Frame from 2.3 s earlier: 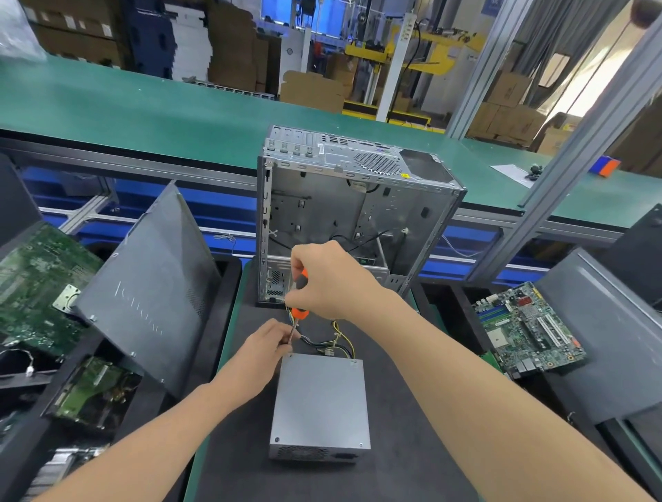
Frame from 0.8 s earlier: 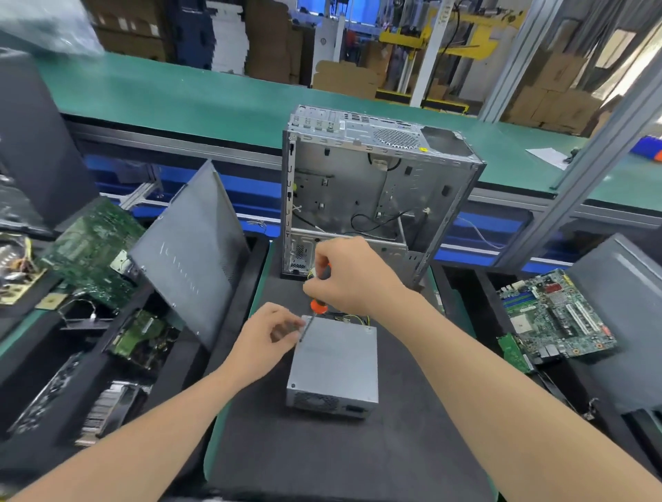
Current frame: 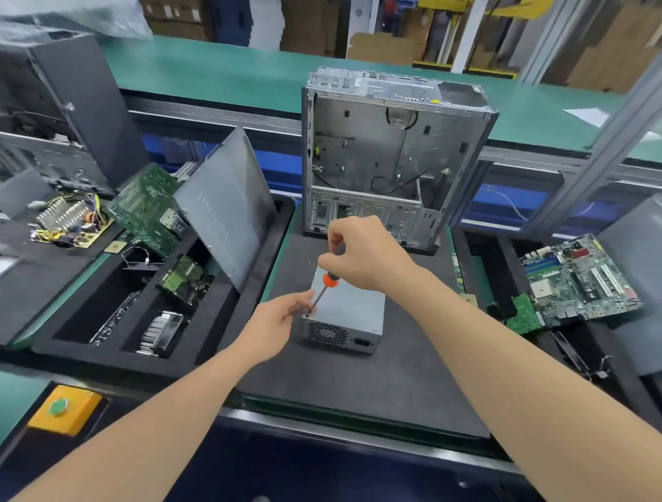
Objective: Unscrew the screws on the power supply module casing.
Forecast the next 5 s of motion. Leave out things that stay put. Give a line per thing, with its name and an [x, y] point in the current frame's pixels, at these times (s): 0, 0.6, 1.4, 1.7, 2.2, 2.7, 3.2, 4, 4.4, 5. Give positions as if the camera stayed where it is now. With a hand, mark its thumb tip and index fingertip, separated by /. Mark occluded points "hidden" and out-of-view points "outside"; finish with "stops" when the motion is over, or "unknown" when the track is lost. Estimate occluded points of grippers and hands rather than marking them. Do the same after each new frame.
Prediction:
orange and black screwdriver: [331, 278] [322, 277] [313, 277] [302, 281] [308, 275] [301, 277] [311, 272] stops
left hand: [287, 310]/[313, 297] [277, 319]/[307, 314] [282, 318]/[310, 314] [311, 311]/[318, 308] [306, 314]/[309, 314] [308, 317]/[306, 317] [316, 296]/[327, 291] [312, 290]/[316, 310] [307, 299]/[317, 312] [307, 297]/[318, 308]
right hand: [328, 258]/[340, 255] [320, 254]/[331, 253] [315, 272]/[313, 261] [288, 253]/[298, 254] [298, 252]/[313, 246] [320, 263]/[305, 268] [303, 254]/[315, 246] [297, 250]/[312, 243] [330, 260]/[313, 271] [305, 260]/[315, 251]

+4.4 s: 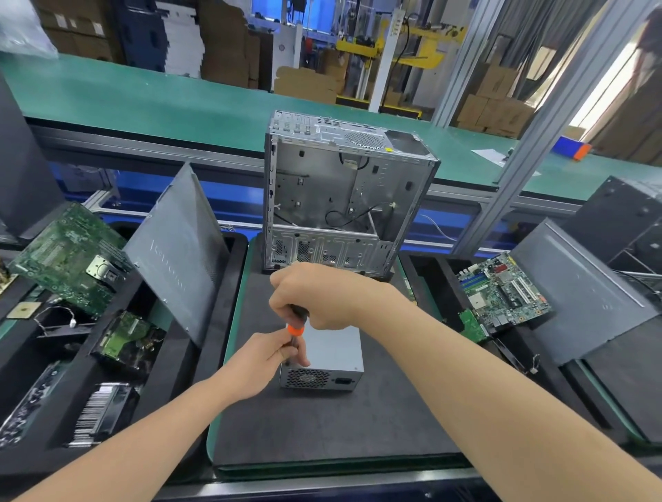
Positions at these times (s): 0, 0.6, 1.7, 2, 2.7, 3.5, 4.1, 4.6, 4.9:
orange and black screwdriver: [296, 327] [299, 324] [294, 327] [297, 327] [296, 326] [302, 324] [297, 323] [296, 325] [276, 322]
left hand: [287, 346]/[301, 359] [288, 345]/[302, 356] [285, 353]/[301, 358] [283, 356]/[298, 365] [288, 356]/[301, 364] [290, 355]/[302, 360] [290, 354]/[301, 357] [287, 358]/[299, 361] [261, 357]/[274, 362]
right hand: [318, 308]/[303, 321] [293, 310]/[303, 300] [304, 325]/[296, 316] [283, 311]/[301, 291] [302, 319]/[292, 310] [318, 309]/[301, 315] [284, 296]/[299, 291] [317, 303]/[299, 319] [275, 309]/[277, 297]

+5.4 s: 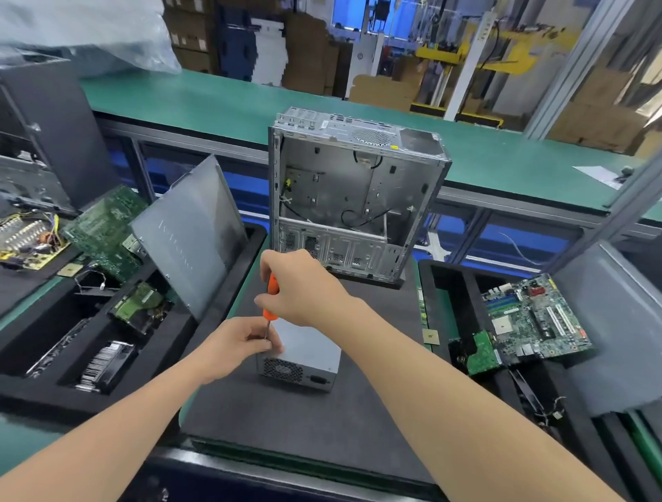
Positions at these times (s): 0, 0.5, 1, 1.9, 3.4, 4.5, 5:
orange and black screwdriver: [270, 309] [195, 295] [198, 289] [187, 288] [181, 293] [186, 293] [221, 263]
left hand: [262, 345]/[275, 347] [206, 331]/[216, 332] [208, 327]/[217, 327] [206, 330]/[211, 332] [203, 321]/[218, 323] [202, 341]/[199, 336] [215, 292]/[215, 294]
right hand: [261, 296]/[271, 280] [183, 269]/[197, 261] [178, 258]/[200, 257] [183, 274]/[189, 267] [185, 282]/[180, 275] [192, 288]/[186, 278] [227, 255]/[227, 249]

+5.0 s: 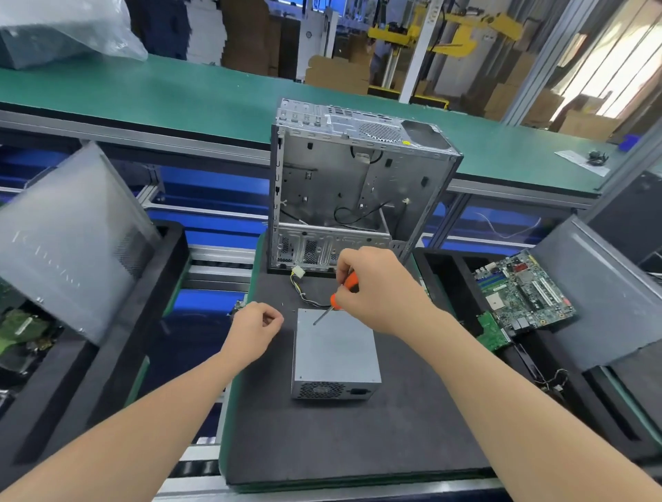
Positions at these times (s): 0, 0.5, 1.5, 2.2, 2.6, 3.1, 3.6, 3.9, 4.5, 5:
orange and black screwdriver: [338, 299] [358, 287] [412, 347] [406, 349] [401, 351] [399, 347] [407, 350] [398, 344] [398, 348] [404, 344]
left hand: [278, 320]/[279, 323] [285, 311]/[288, 309] [347, 366]/[381, 368] [344, 371]/[382, 371] [361, 376]/[383, 376] [372, 378]/[372, 377] [380, 381]/[389, 383] [378, 381]/[381, 383] [372, 379]/[382, 383] [373, 379]/[371, 378]
right hand: [341, 290]/[343, 283] [361, 282]/[363, 278] [406, 321]/[417, 325] [406, 327]/[408, 327] [402, 335]/[394, 326] [394, 318]/[411, 317] [401, 335]/[405, 329] [393, 304]/[410, 309] [393, 302]/[408, 307] [398, 325]/[403, 320]

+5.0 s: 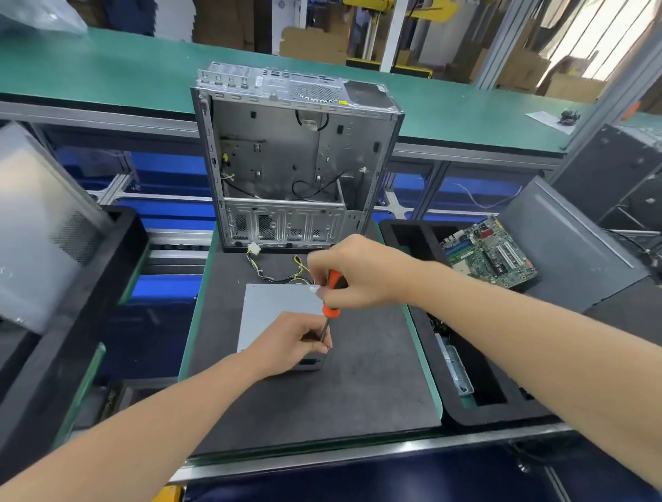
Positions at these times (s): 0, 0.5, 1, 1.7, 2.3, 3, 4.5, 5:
left hand: [319, 347]/[316, 346] [320, 346]/[321, 346] [322, 346]/[319, 346] [322, 348]/[323, 346] [321, 346]/[320, 345] [322, 344]/[311, 344] [327, 327]/[333, 311] [341, 315]/[350, 308]
right hand: [325, 289]/[330, 283] [333, 284]/[345, 283] [337, 266]/[342, 268] [326, 260]/[339, 266] [319, 261]/[341, 268] [317, 264]/[348, 267] [328, 309]/[319, 294] [312, 267]/[344, 272]

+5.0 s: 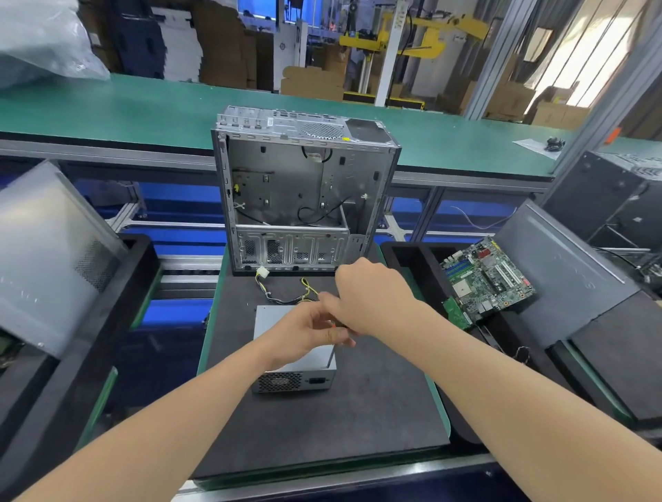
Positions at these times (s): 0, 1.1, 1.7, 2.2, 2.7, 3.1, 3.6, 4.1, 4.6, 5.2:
left hand: [349, 332]/[358, 325] [343, 330]/[349, 324] [344, 331]/[349, 324] [347, 334]/[350, 327] [343, 332]/[344, 328] [344, 333]/[346, 327] [344, 339]/[344, 331] [342, 336]/[342, 329] [346, 336]/[346, 327] [340, 340]/[337, 334]
right hand: [322, 287]/[352, 291] [337, 316]/[331, 305] [334, 311]/[331, 300] [318, 289]/[350, 294] [338, 312]/[326, 300] [333, 308]/[334, 301] [316, 303]/[340, 296] [343, 321]/[333, 316] [322, 292]/[340, 288] [334, 320]/[324, 307]

